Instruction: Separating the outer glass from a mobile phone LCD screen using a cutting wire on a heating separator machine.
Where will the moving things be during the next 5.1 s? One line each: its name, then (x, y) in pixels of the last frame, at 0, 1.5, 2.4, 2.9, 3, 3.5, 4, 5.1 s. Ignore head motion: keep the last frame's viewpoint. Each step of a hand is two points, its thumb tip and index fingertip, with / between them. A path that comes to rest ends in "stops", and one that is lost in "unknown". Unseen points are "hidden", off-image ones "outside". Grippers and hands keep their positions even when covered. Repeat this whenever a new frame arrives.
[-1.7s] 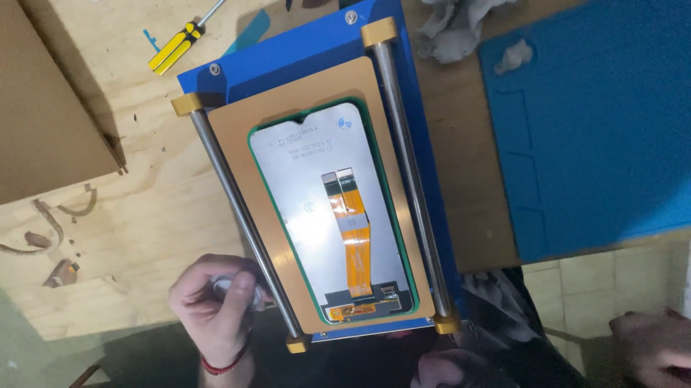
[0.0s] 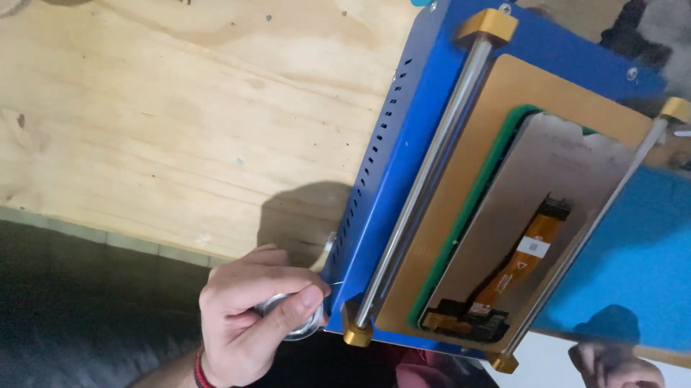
small silver spool of cutting wire: (292, 315) (202, 363) (138, 373) (127, 369) (120, 357) (96, 273) (144, 260) (214, 249)
dark metal rod wire handle: hidden (609, 386) (573, 338) (557, 333) (559, 336) (561, 351) (502, 344) (484, 337)
left hand: (318, 292)/(328, 299) (217, 353)/(225, 339) (151, 370)/(164, 356) (133, 361)/(149, 351) (121, 349)/(141, 337) (96, 269)/(70, 260) (131, 263)/(114, 238) (196, 244)/(199, 230)

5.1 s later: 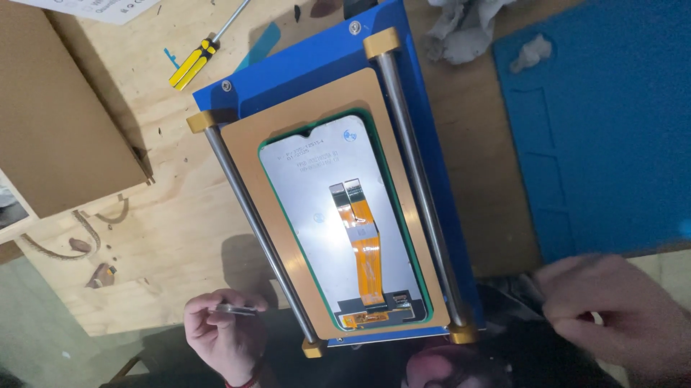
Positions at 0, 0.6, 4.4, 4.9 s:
small silver spool of cutting wire: (234, 310) (249, 294) (248, 333) (252, 355)
dark metal rod wire handle: (532, 289) (543, 303) hidden hidden
left hand: (214, 315)/(221, 302) (232, 295)/(232, 293) (248, 313)/(278, 313) (251, 336)/(279, 335)
right hand: (536, 322)/(570, 347) (556, 355)/(573, 377) unknown

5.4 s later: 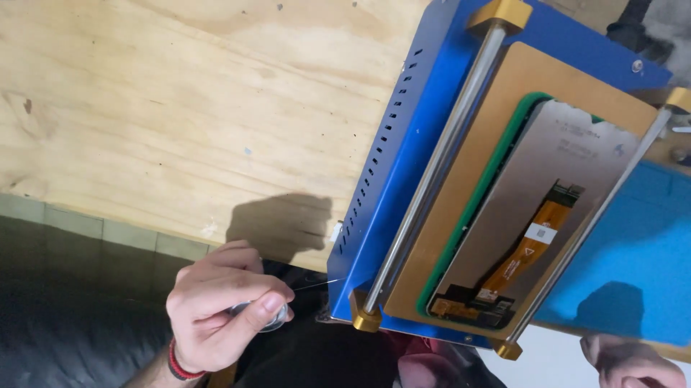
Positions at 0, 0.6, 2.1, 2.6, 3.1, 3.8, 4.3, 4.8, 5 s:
small silver spool of cutting wire: (260, 314) (209, 331) (86, 348) (44, 283) (103, 254) (132, 241) (165, 236) (219, 228) (226, 224)
dark metal rod wire handle: hidden (610, 380) (554, 332) (553, 316) (532, 320) (509, 324) (499, 336) (492, 326) (489, 325)
left hand: (280, 296)/(291, 304) (224, 320)/(238, 318) (89, 334)/(117, 339) (31, 284)/(11, 277) (73, 239)/(81, 233) (101, 227)/(109, 220) (146, 229)/(156, 216) (222, 227)/(198, 215) (224, 217)/(219, 190)

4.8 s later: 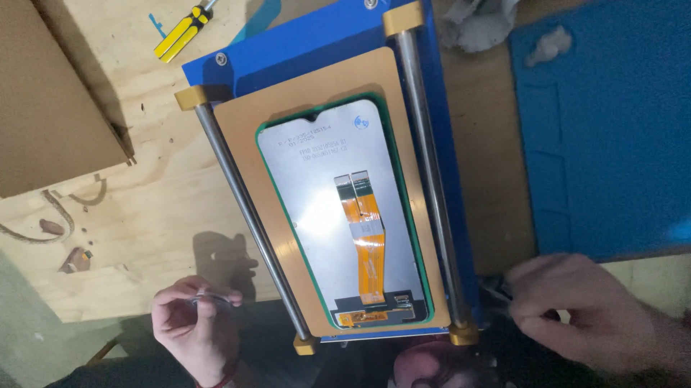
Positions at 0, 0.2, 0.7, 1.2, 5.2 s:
small silver spool of cutting wire: (212, 300) (212, 296) (235, 291) (232, 288) (231, 346)
dark metal rod wire handle: (498, 293) (502, 292) (522, 290) hidden hidden
left hand: (208, 301)/(197, 297) (202, 294)/(201, 274) (221, 290)/(231, 284) (231, 291)/(233, 272) (243, 331)/(250, 321)
right hand: (511, 321)/(524, 345) (516, 317)/(536, 340) (536, 325)/(569, 349) (555, 355)/(575, 381) outside

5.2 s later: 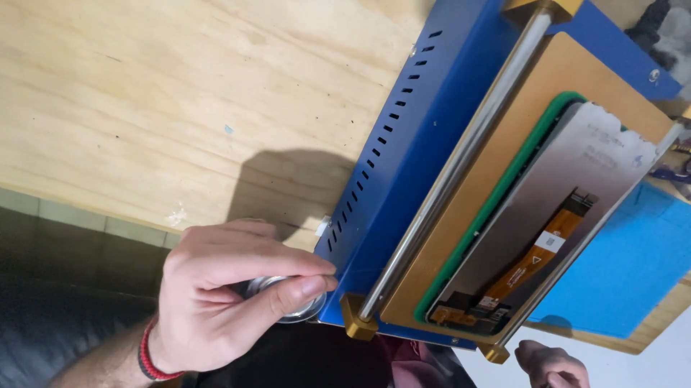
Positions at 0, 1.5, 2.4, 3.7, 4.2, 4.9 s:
small silver spool of cutting wire: (286, 297) (163, 344) (103, 354) hidden hidden (12, 257)
dark metal rod wire handle: hidden (536, 371) (535, 352) (522, 328) hidden hidden
left hand: (323, 283)/(330, 274) (187, 330)/(199, 315) (117, 347)/(145, 327) (21, 316)/(35, 304) (28, 245)/(42, 233) outside
right hand: (547, 365)/(543, 380) (545, 350)/(530, 352) (543, 330)/(530, 340) (529, 306)/(521, 312) (519, 305)/(511, 318) (506, 332)/(494, 343)

